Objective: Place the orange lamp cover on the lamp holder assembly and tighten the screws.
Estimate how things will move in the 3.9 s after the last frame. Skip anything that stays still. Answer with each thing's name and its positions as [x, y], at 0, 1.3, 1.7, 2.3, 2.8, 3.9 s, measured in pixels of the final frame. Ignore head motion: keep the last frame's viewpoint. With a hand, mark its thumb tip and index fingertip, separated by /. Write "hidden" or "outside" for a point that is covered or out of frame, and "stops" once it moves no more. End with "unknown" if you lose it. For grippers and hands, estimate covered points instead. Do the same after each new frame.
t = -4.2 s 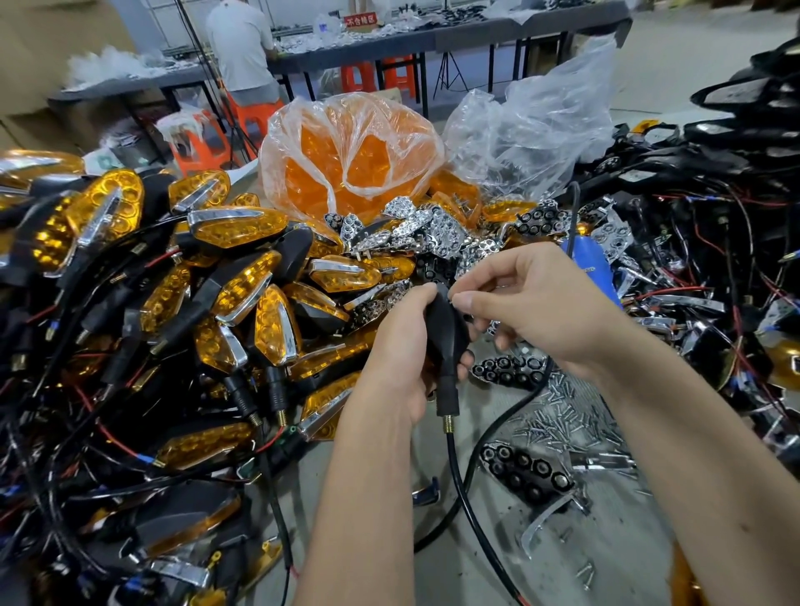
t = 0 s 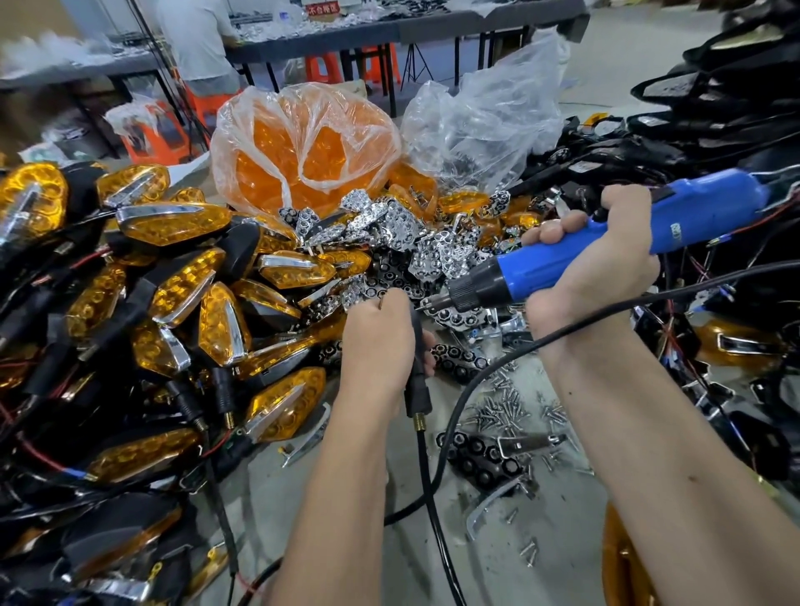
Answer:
assembled amber turn signal lamp with cable: [416, 344] [420, 339] [419, 336] [401, 330] [415, 293] [111, 160]
blue electric screwdriver: hidden hidden hidden [563, 252] [532, 300] [542, 318]
left hand: [403, 300]/[411, 318] [402, 294]/[420, 318] [406, 297]/[421, 316] [393, 277]/[407, 301] [444, 330]/[404, 255] [81, 249]/[91, 238]

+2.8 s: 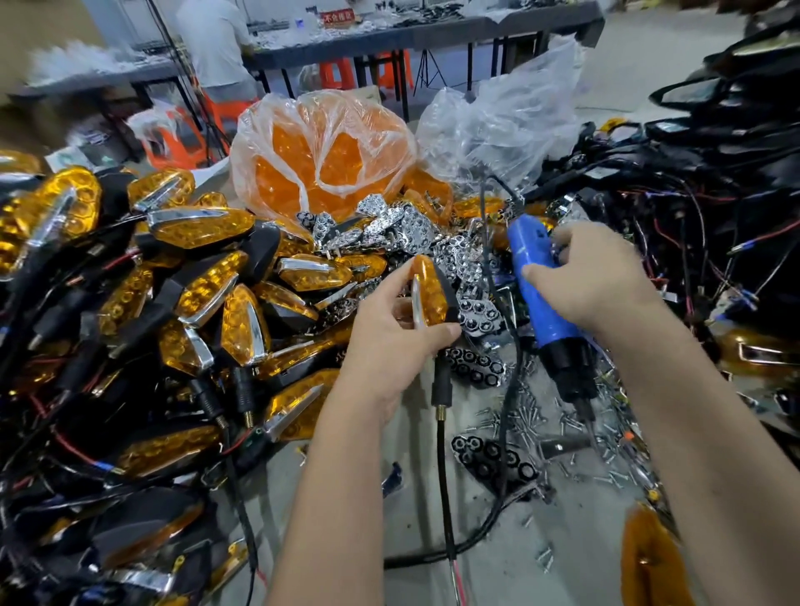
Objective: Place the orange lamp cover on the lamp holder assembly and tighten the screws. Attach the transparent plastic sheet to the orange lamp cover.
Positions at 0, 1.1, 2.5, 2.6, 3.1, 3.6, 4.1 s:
assembled amber turn signal lamp with cable: [431, 297] [145, 166] [130, 215] stops
blue electric screwdriver: [550, 306] [560, 324] stops
orange lamp cover: [476, 209] [476, 209] [476, 209] [476, 209] [478, 221] [455, 299] [416, 301]
left hand: [460, 335]/[421, 259] [114, 250]/[122, 241] [448, 324]/[462, 323] [445, 321]/[460, 320] [422, 272]/[414, 263] [439, 282]/[445, 266] [395, 291]/[397, 280]
right hand: [529, 269]/[552, 258] [133, 145]/[151, 113] [484, 214]/[481, 207] [475, 225]/[461, 206] [477, 211]/[471, 202] [485, 219]/[488, 230] [523, 321]/[492, 317]

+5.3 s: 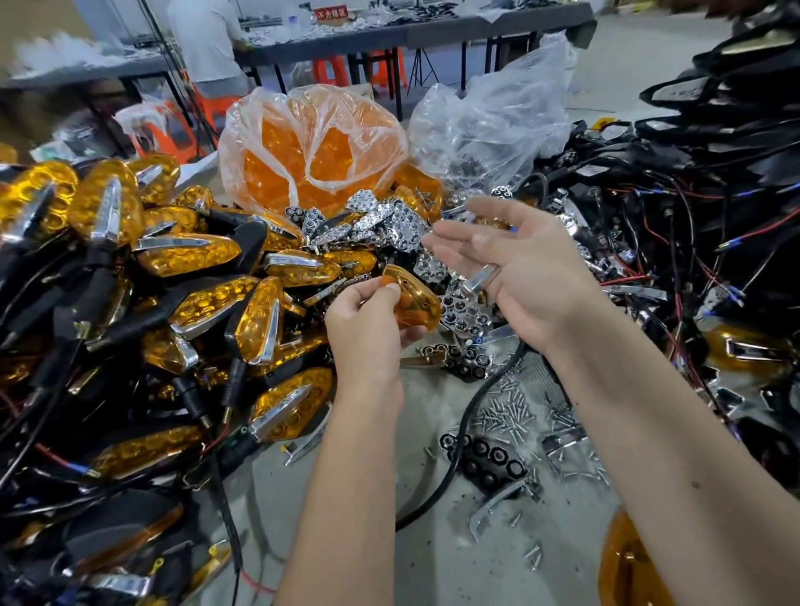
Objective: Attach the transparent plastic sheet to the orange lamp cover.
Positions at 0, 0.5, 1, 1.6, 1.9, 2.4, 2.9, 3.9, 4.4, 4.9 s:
orange lamp cover: [411, 297] [456, 297] [391, 271] [389, 271] [397, 266] [414, 287] [415, 280] [399, 272] [398, 271] [397, 256]
chrome trim strip: [481, 276] [438, 270] [391, 263] [390, 258] [398, 262] [422, 270] [430, 254] [413, 259] [408, 267] [400, 261]
left hand: [392, 290]/[392, 281] [470, 312]/[471, 274] [416, 271]/[392, 285] [413, 270]/[389, 297] [421, 268]/[399, 296] [410, 280]/[403, 281] [411, 277]/[404, 282] [394, 271]/[385, 252] [398, 269]/[396, 254] [400, 261]/[386, 260]
right hand: [472, 249]/[466, 212] [446, 246]/[426, 224] [418, 261]/[416, 251] [410, 293]/[413, 282] [421, 289]/[426, 286] [445, 272]/[446, 264] [441, 263]/[442, 250] [425, 274]/[414, 255] [424, 285]/[404, 263] [411, 286]/[408, 266]

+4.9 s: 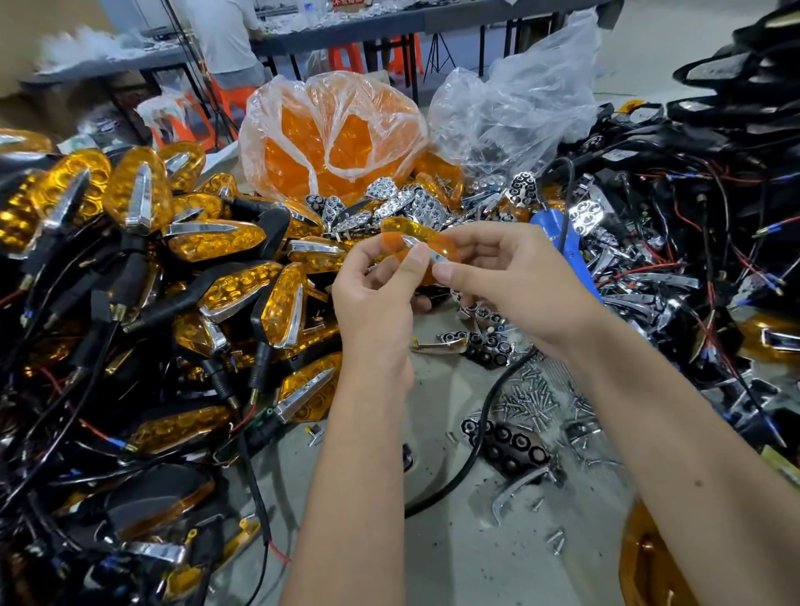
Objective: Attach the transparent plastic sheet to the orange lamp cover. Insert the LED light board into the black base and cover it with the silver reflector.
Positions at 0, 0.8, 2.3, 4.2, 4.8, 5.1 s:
orange lamp cover: [419, 242] [441, 289] [448, 412] stops
chrome trim strip: [422, 247] [434, 299] hidden hidden hidden hidden
black lamp base with LED board and cable: hidden hidden hidden [415, 266] [456, 279] [459, 264]
silver reflector: hidden hidden [608, 195] [505, 202] [498, 247] [509, 234]
left hand: [422, 247]/[409, 246] [381, 232]/[395, 237] [549, 256]/[556, 253] [398, 253]/[424, 265] [464, 299]/[461, 287] [466, 270]/[457, 282]
right hand: [433, 272]/[431, 252] [446, 324]/[464, 304] [605, 218]/[571, 205] [460, 206]/[461, 211] [457, 252]/[469, 264] [462, 228]/[475, 246]

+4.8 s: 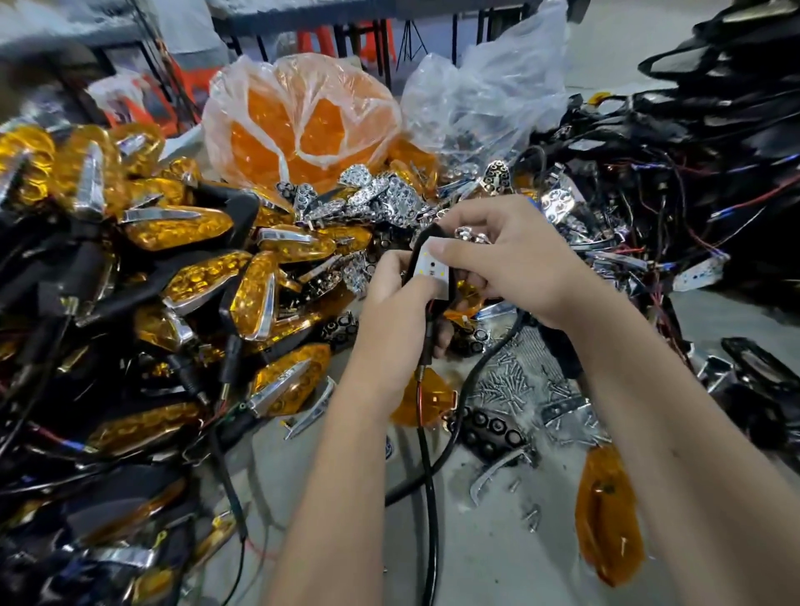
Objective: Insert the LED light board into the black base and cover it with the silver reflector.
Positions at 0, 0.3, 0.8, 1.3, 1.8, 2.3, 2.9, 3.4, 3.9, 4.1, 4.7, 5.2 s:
black lamp base with LED board and cable: [431, 267] [434, 252] [434, 250] [431, 248] [431, 246] [459, 296] [446, 297] [452, 301] [425, 297] [418, 300] [425, 314] [395, 286]
silver reflector: [472, 235] [483, 221] [485, 220] [483, 219] [483, 217] [490, 241] [469, 251] [475, 252] [471, 234] [444, 268] [419, 298] [388, 271]
left hand: [440, 287]/[437, 276] [442, 258]/[432, 271] [445, 258]/[438, 273] [441, 262]/[434, 274] [443, 264]/[436, 273] [451, 283]/[469, 269] [439, 274]/[459, 271] [446, 274]/[466, 270] [422, 290]/[444, 286] [412, 287]/[438, 280] [403, 281]/[435, 272] [379, 261]/[401, 239]
right hand: [432, 240]/[444, 252] [437, 215]/[449, 234] [442, 213]/[452, 225] [441, 215]/[442, 220] [436, 216]/[443, 220] [442, 263]/[451, 269] [435, 267]/[453, 282] [444, 271]/[456, 285] [462, 221]/[428, 221] [431, 265]/[415, 251] [404, 297]/[389, 257] [396, 285]/[403, 232]

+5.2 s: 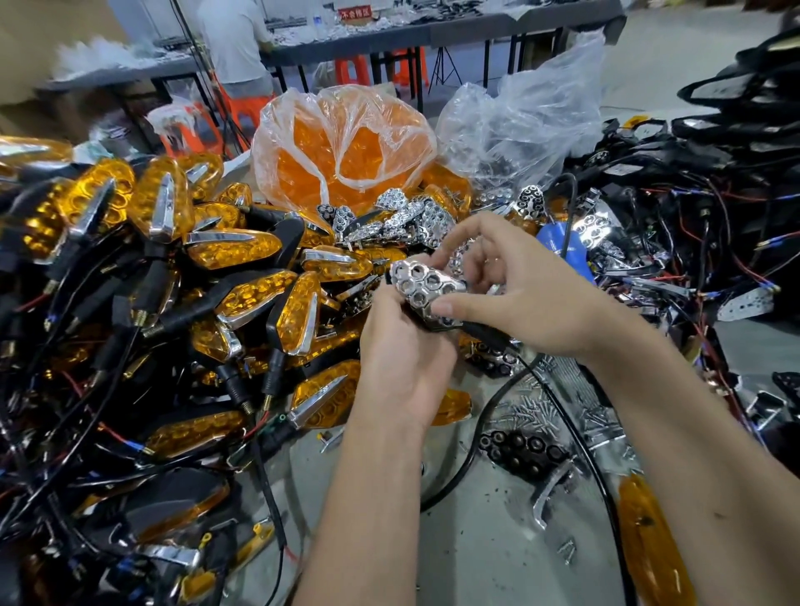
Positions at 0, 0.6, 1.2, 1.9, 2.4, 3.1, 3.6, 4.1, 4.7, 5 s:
black lamp base with LED board and cable: [431, 307] [432, 301] [441, 285] [449, 292] [450, 290] [434, 292] [429, 294] [408, 289] [384, 311] [371, 312]
silver reflector: [425, 292] [425, 291] [437, 279] [445, 293] [448, 292] [431, 292] [425, 294] [401, 285] [382, 307] [368, 309]
left hand: [416, 283]/[438, 262] [384, 261]/[451, 249] [438, 276]/[436, 250] [437, 274]/[447, 262] [435, 270]/[442, 255] [423, 267]/[430, 259] [421, 265]/[427, 260] [409, 261]/[421, 257] [399, 280]/[392, 264] [384, 288]/[369, 267]
right hand: [434, 306]/[441, 256] [438, 302]/[464, 298] [450, 290]/[470, 282] [454, 296]/[478, 286] [455, 276]/[480, 284] [442, 287]/[465, 291] [441, 291]/[456, 300] [423, 287]/[434, 301] [394, 285]/[423, 331] [427, 332]/[430, 355]

